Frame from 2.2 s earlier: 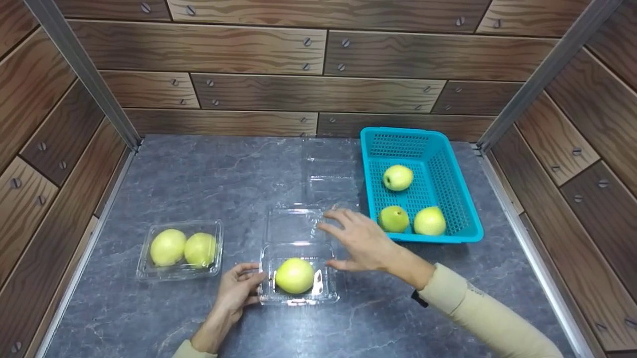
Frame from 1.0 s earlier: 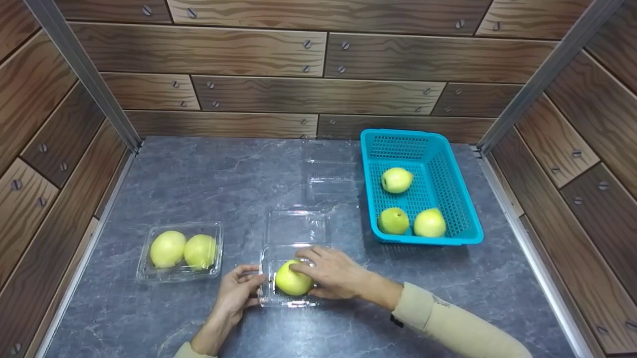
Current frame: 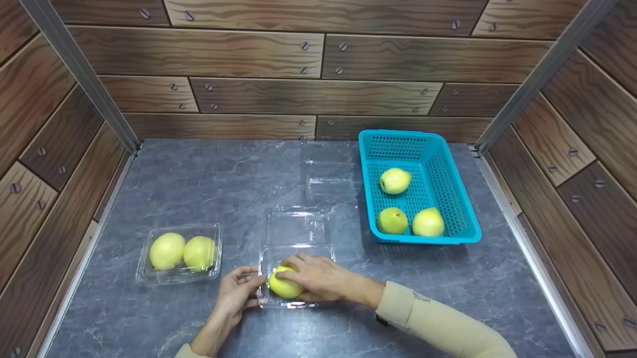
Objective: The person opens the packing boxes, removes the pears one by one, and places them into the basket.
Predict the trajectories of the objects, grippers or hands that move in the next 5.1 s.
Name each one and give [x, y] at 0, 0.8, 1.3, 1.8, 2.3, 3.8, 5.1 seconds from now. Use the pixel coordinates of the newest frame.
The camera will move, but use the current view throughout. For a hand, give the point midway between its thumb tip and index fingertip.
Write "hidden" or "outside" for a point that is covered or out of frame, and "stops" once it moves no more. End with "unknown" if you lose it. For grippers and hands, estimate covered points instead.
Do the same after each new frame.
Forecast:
yellow-green pear: [287, 281] [288, 283] [291, 280] [302, 272] [317, 259] [380, 197] [406, 193]
right hand: [296, 289] [299, 290] [303, 287] [313, 279] [328, 268] [388, 208] [410, 202]

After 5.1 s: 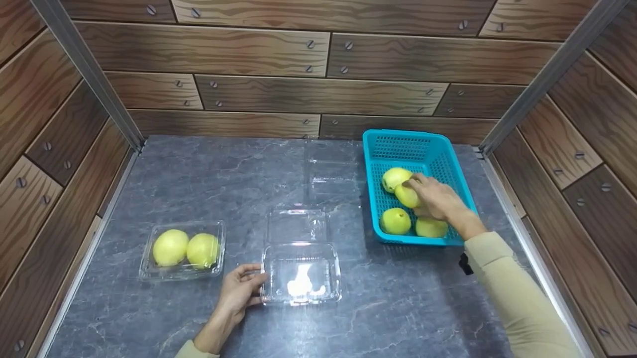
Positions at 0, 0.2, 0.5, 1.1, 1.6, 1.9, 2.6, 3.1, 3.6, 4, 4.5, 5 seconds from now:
right hand: [413, 203] [412, 205] [408, 207] [406, 208] [410, 206] [413, 205] [393, 214] [376, 240] [356, 269] [345, 283] [341, 288] [341, 290]

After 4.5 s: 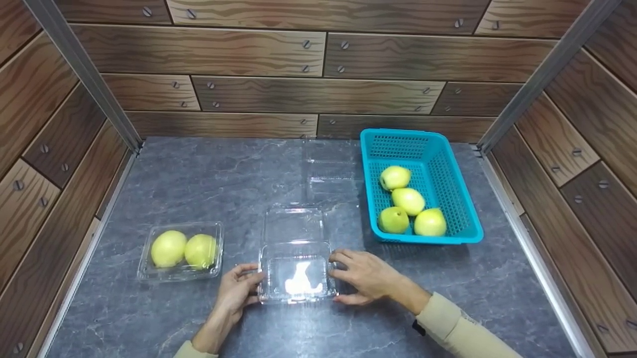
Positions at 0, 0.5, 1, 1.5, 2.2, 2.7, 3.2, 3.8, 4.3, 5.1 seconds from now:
open clear plastic clamshell box: [297, 253] [295, 253] [291, 251] [285, 249] [277, 245] [275, 243] [271, 235] [269, 226] [267, 214] [268, 198]
left hand: [274, 273] [269, 271] [269, 264] [293, 274] [301, 288] [297, 288] [291, 281] [285, 269] [283, 258] [283, 238]
right hand: [340, 288] [339, 289] [335, 288] [330, 286] [321, 280] [319, 277] [314, 273] [308, 269] [305, 257] [304, 238]

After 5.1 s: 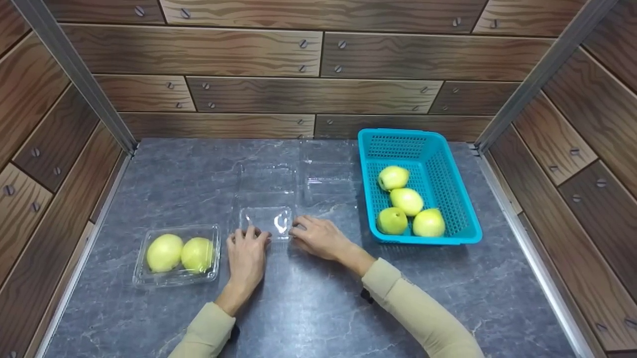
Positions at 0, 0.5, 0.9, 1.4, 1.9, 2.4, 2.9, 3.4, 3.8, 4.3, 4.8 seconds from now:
open clear plastic clamshell box: [266, 200] [265, 192] [267, 184] [268, 176] [268, 171] stops
left hand: [280, 240] [280, 228] [280, 220] [279, 211] [279, 205] [279, 199] [277, 199] [255, 221] [231, 234] [211, 245] [207, 250]
right hand: [302, 240] [302, 227] [301, 218] [304, 212] [306, 207] [307, 203] [315, 206] [344, 216] [369, 226] [383, 236] [389, 240]

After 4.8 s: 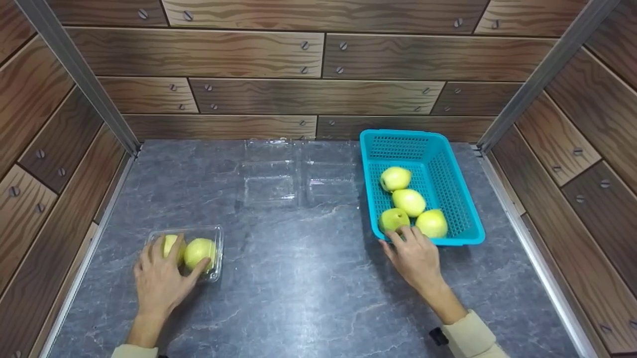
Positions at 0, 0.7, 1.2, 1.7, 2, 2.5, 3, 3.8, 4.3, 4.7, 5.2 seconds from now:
closed clear plastic box with two pears: [182, 255] [187, 255] [196, 256] [206, 258] [214, 258] [225, 259] [240, 259] [260, 261] [274, 258] [282, 259] [289, 259]
left hand: [209, 250] [214, 252] [224, 254] [233, 256] [240, 256] [251, 256] [266, 258] [286, 259] [299, 260] [306, 260] [313, 260]

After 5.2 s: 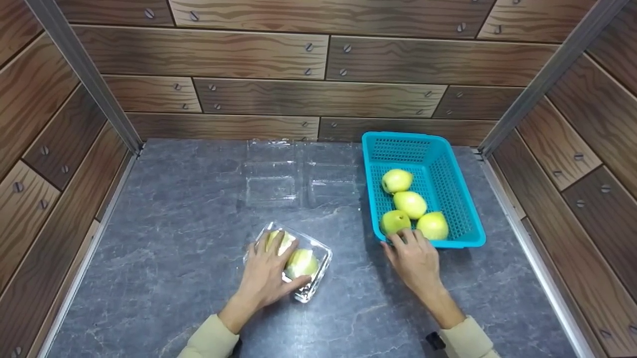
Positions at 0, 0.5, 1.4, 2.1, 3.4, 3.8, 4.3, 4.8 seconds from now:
left hand: [314, 260] [322, 260] [301, 259] [270, 264] [277, 265] [277, 262] [278, 261] [282, 271]
right hand: [393, 243] [393, 243] [371, 254] [342, 273] [332, 281] stops

